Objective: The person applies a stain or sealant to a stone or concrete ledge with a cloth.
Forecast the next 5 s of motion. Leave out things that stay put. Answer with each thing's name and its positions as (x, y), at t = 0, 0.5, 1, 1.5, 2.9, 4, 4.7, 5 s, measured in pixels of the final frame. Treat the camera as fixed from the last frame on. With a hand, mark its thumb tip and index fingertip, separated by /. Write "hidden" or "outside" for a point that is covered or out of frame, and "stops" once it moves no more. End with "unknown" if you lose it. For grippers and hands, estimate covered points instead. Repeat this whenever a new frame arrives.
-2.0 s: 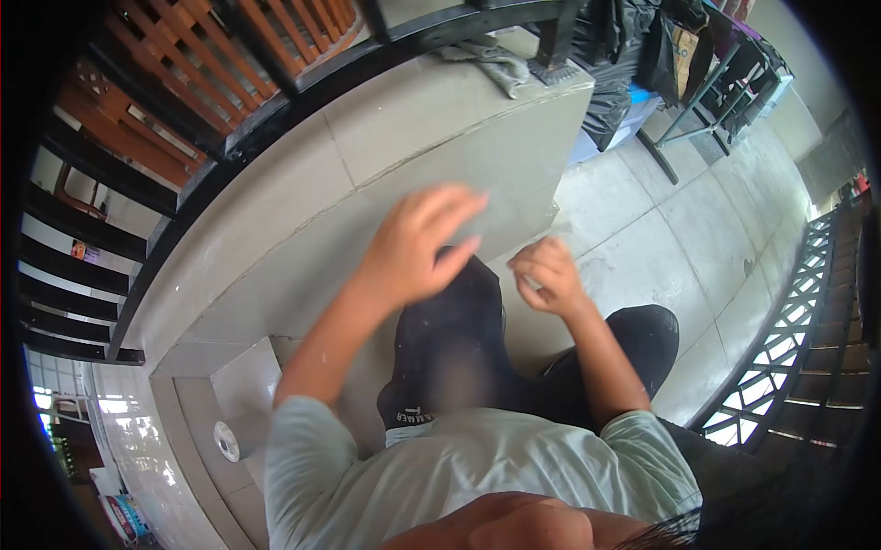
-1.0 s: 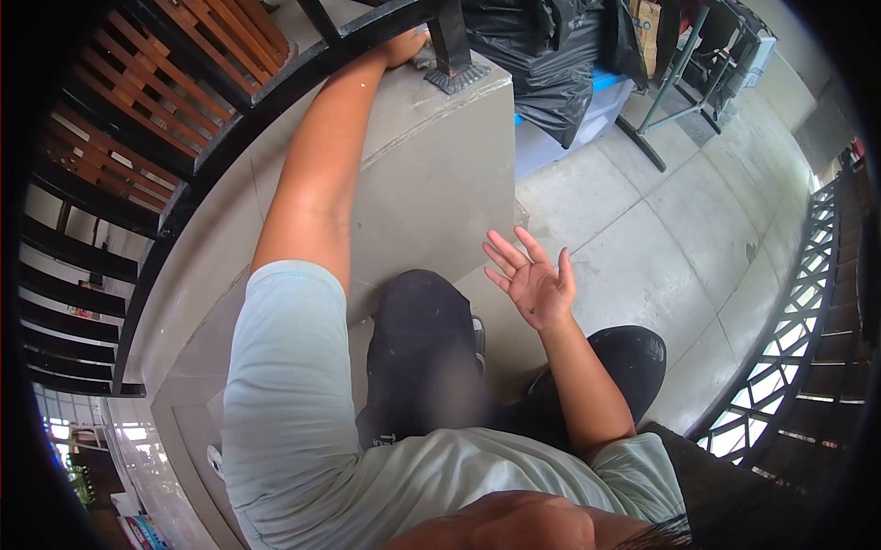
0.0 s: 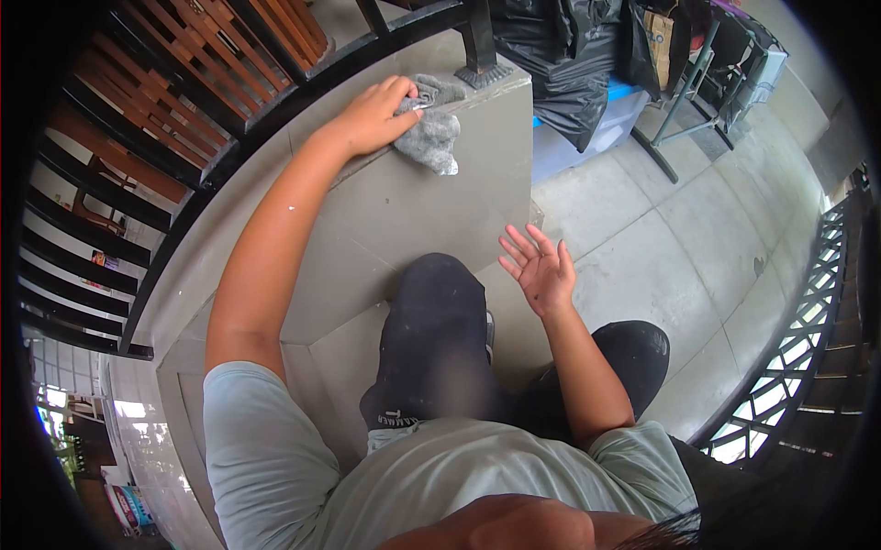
gray cloth rag: (429, 126) (458, 64) (448, 91) (434, 126) (485, 46) (429, 101) (422, 118) (436, 98)
left hand: (415, 112)/(410, 96) (452, 54)/(449, 43) (472, 32)/(472, 27) (412, 107)/(411, 97) (479, 46)/(489, 32) (419, 97)/(438, 79) (417, 107)/(429, 96) (433, 85)/(446, 77)
right hand: (564, 238)/(526, 223) (555, 242)/(516, 230) (551, 233)/(513, 221) (536, 257)/(501, 249) (525, 245)/(493, 239) (523, 257)/(492, 254) (509, 259)/(477, 258) unknown

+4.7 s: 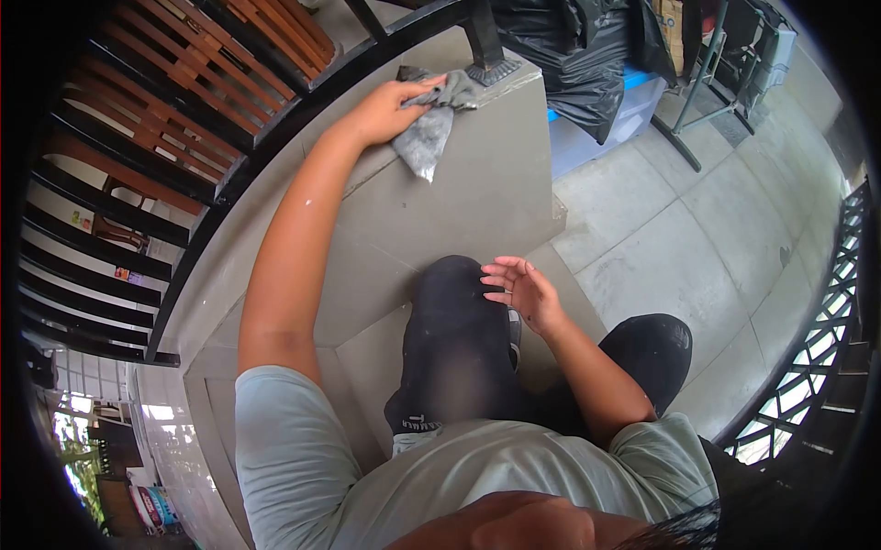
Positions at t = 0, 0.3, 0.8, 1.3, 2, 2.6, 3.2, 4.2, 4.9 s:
gray cloth rag: (431, 120) (444, 98) (403, 76) (401, 62) (413, 110) (434, 58) (422, 85) (428, 59) (422, 97)
left hand: (425, 109)/(436, 97) (440, 86)/(453, 76) (391, 65)/(380, 46) (385, 43)/(375, 33) (406, 117)/(397, 86) (425, 43)/(406, 30) (417, 75)/(410, 58) (425, 34)/(407, 20) (427, 84)/(404, 63)

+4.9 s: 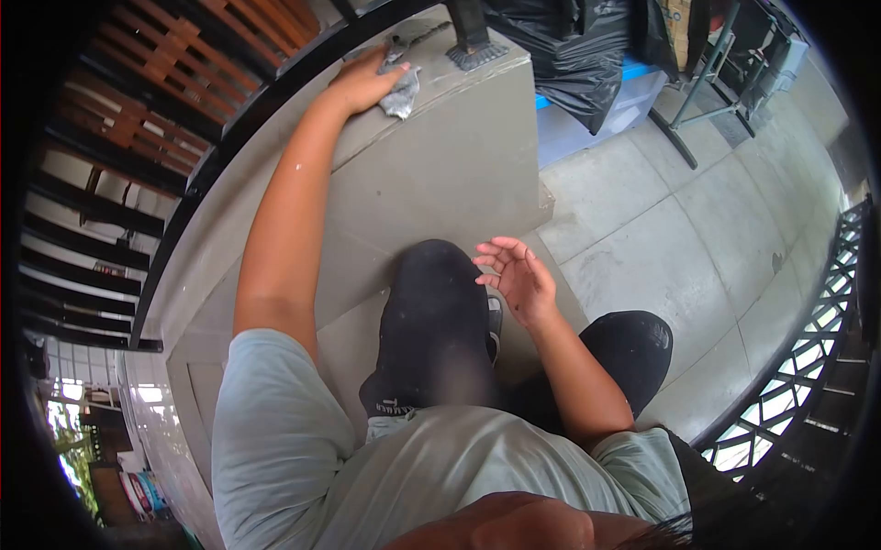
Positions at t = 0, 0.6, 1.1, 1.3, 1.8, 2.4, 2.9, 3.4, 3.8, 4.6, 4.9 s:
gray cloth rag: (402, 80) (399, 98) hidden hidden hidden (384, 114) (380, 264) (529, 330) (559, 279) (551, 233) (560, 246)
right hand: (531, 249)/(492, 239) (530, 259)/(488, 250) (549, 254)/(507, 241) (557, 248)/(515, 237) (533, 238)/(497, 227) (440, 332)/(434, 285) (441, 352)/(450, 299) (553, 334)/(567, 318) (563, 302)/(578, 273) (560, 249)/(565, 233) (566, 245)/(573, 226)

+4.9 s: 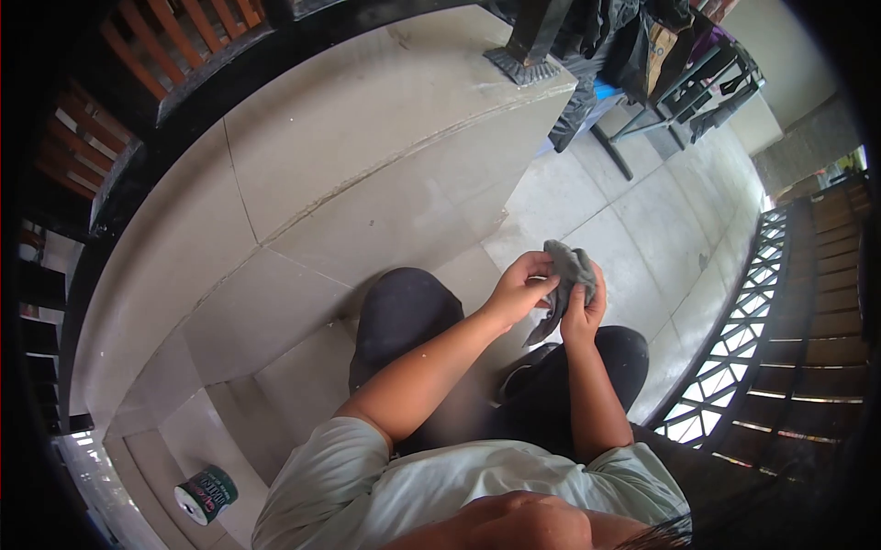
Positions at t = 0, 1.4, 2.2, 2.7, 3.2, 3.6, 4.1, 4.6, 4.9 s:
gray cloth rag: (567, 280) (549, 158) (619, 160) (575, 148) (581, 109) (577, 93) (603, 116) (561, 83) (593, 112)
left hand: (556, 279)/(554, 262) (551, 315)/(546, 303) (545, 326)/(538, 309) (543, 331)/(535, 313) (536, 334)/(530, 315) (532, 330)/(525, 313) (534, 332)/(525, 315) (536, 332)/(527, 315) (529, 327)/(519, 310)
right hand: (576, 281)/(581, 261) (554, 105)/(536, 86) (617, 94)/(610, 81) (575, 88)/(566, 72) (573, 43)/(572, 29) (536, 38)/(524, 22) (569, 63)/(555, 53) (527, 36)/(518, 20) (559, 59)/(550, 44)

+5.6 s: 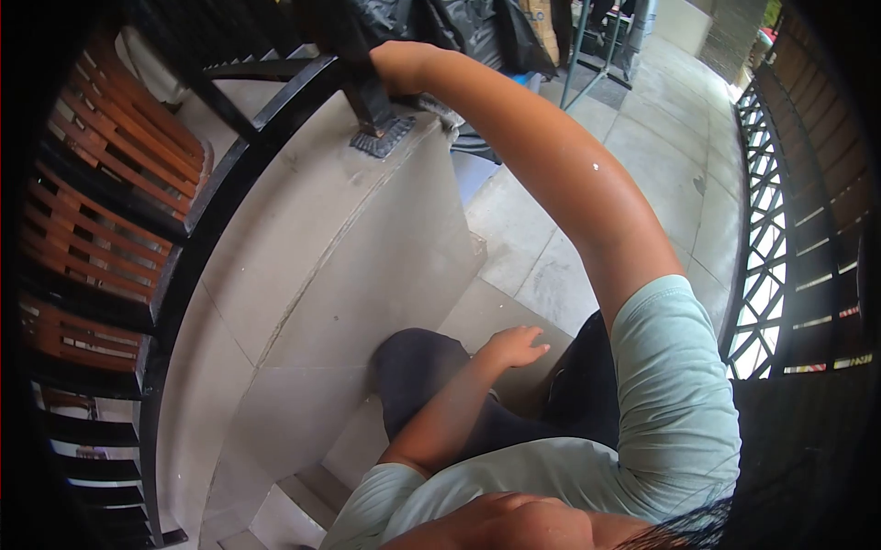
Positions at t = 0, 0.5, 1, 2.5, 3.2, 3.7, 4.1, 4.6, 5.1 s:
gray cloth rag: (443, 115) (417, 87) (438, 78) (376, 101) hidden hidden (517, 114) (533, 220) (500, 262)
left hand: (545, 347)/(537, 333) (538, 341)/(531, 328) (536, 341)/(526, 334) (540, 342)/(529, 335) (540, 340)/(529, 331) (539, 341)/(529, 331) (536, 338)/(528, 325) (541, 349)/(531, 334) (572, 419)/(581, 403)
right hand: (385, 93)/(376, 83) (371, 75)/(353, 63) (381, 98)/(368, 87) (375, 86)/(357, 75) (382, 87)/(363, 75) (394, 89)/(375, 69) (529, 91)/(536, 79) (538, 217)/(552, 211) (488, 265)/(505, 252)

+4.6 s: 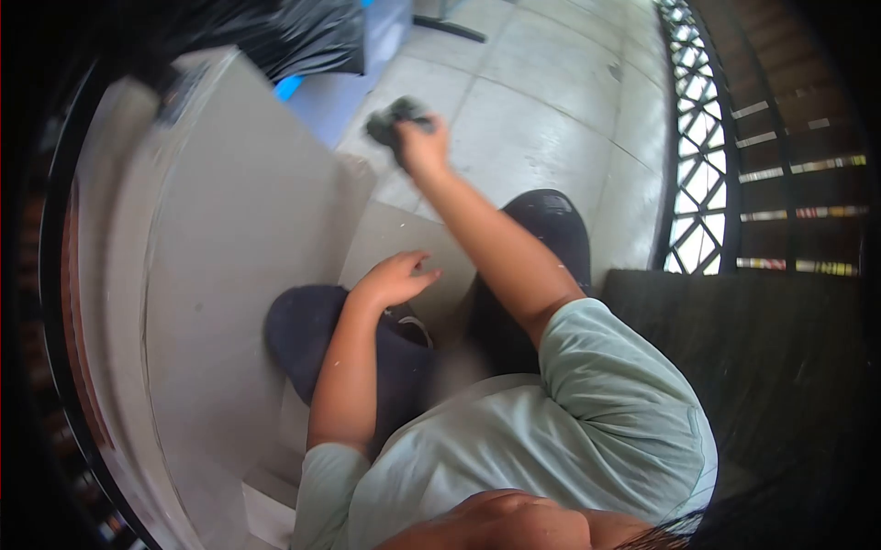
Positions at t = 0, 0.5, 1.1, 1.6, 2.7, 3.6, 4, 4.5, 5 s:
gray cloth rag: (396, 126) (364, 185) (354, 198) (376, 221) (432, 132) (439, 137) (431, 134) (441, 124) (463, 136)
left hand: (435, 273)/(423, 257) (476, 359)/(491, 332) (662, 465)/(728, 383) (540, 452)/(663, 390) (482, 387)/(478, 371) (491, 400)/(496, 393) (494, 393)/(514, 367) (501, 371)/(510, 321) (503, 365)/(507, 321)
right hand: (399, 122)/(419, 112) (348, 193)/(369, 171) (335, 210)/(355, 185) (358, 188)/(366, 163) (485, 65)/(477, 62) (430, 76)/(434, 80) (447, 69)/(437, 60) (480, 56)/(467, 55) (495, 55)/(483, 62)

